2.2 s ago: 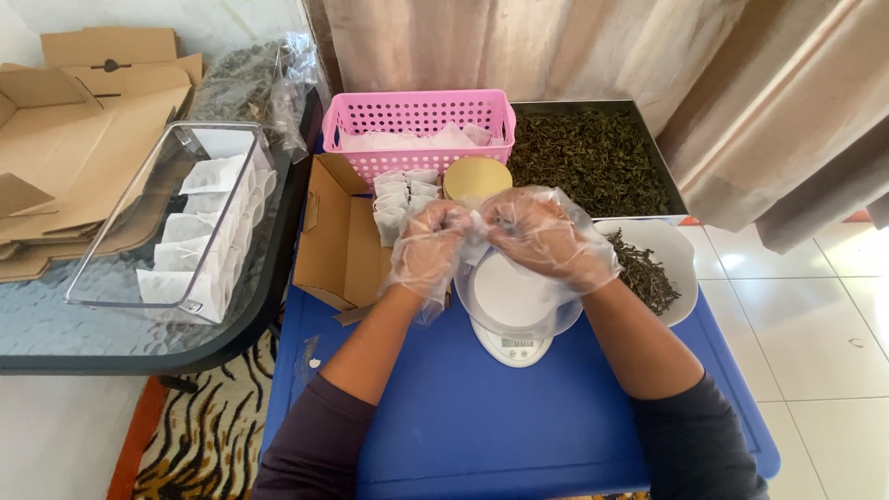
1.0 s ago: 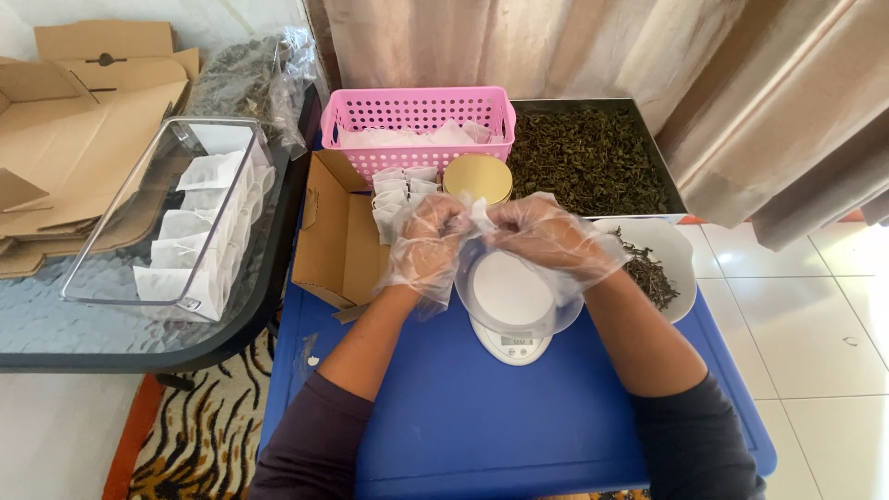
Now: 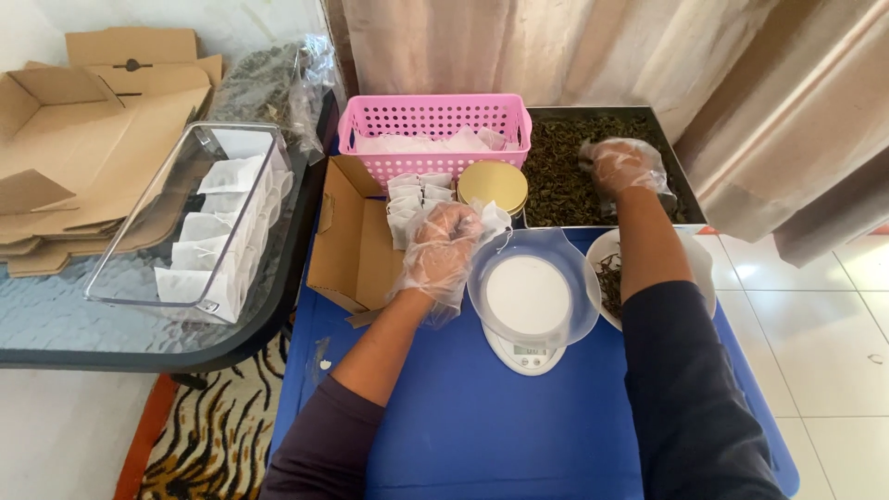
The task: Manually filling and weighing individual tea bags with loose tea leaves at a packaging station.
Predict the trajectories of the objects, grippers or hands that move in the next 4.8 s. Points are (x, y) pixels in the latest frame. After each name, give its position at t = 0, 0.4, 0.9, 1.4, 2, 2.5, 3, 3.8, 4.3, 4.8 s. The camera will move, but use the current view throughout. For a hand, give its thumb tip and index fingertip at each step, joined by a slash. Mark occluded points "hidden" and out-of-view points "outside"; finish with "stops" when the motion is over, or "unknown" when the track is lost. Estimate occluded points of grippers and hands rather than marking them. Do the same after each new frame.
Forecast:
right hand: (583, 160)/(597, 167) (597, 151)/(600, 150) (540, 197)/(531, 194) (539, 220)/(533, 216) (530, 222)/(515, 220) (508, 225)/(502, 217) (504, 227)/(500, 227) (493, 238)/(497, 230) (489, 236)/(485, 233) (492, 231)/(493, 224)

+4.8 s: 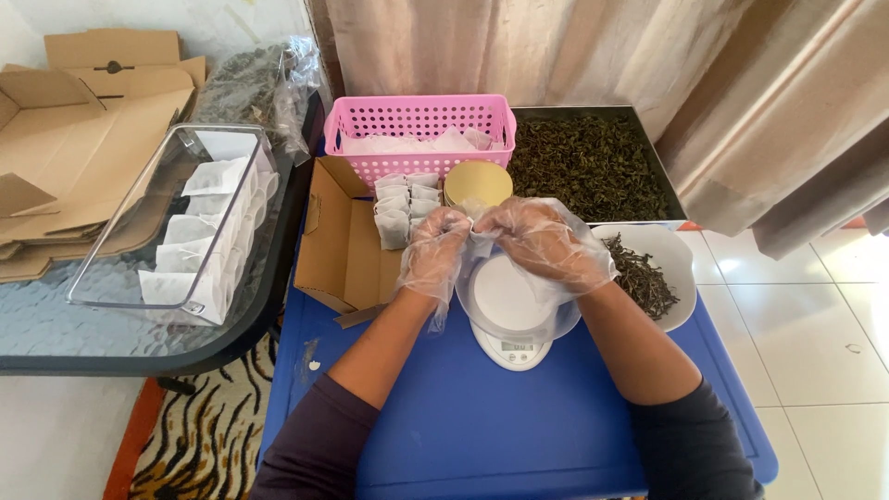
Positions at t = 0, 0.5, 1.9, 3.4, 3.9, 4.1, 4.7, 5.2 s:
left hand: (466, 215)/(468, 219) (468, 216)/(471, 220) (473, 214)/(472, 216) (477, 222)/(478, 224) (481, 236)/(479, 236) (480, 237)/(481, 237) (483, 229)/(487, 227) (475, 220)/(476, 213)
right hand: (479, 231)/(480, 224) (478, 233)/(486, 230) (589, 172)/(586, 161) (516, 227)/(503, 224) (506, 233)/(492, 230) (491, 243)/(480, 246) (509, 228)/(502, 245) (587, 146)/(591, 150)

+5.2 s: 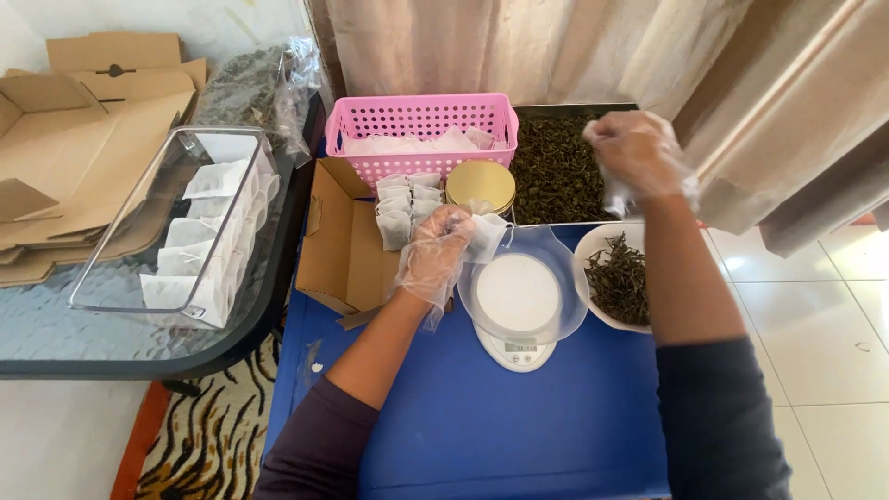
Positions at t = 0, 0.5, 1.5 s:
right hand: (586, 142)/(590, 147) (572, 188)/(542, 159) (544, 171)/(550, 174)

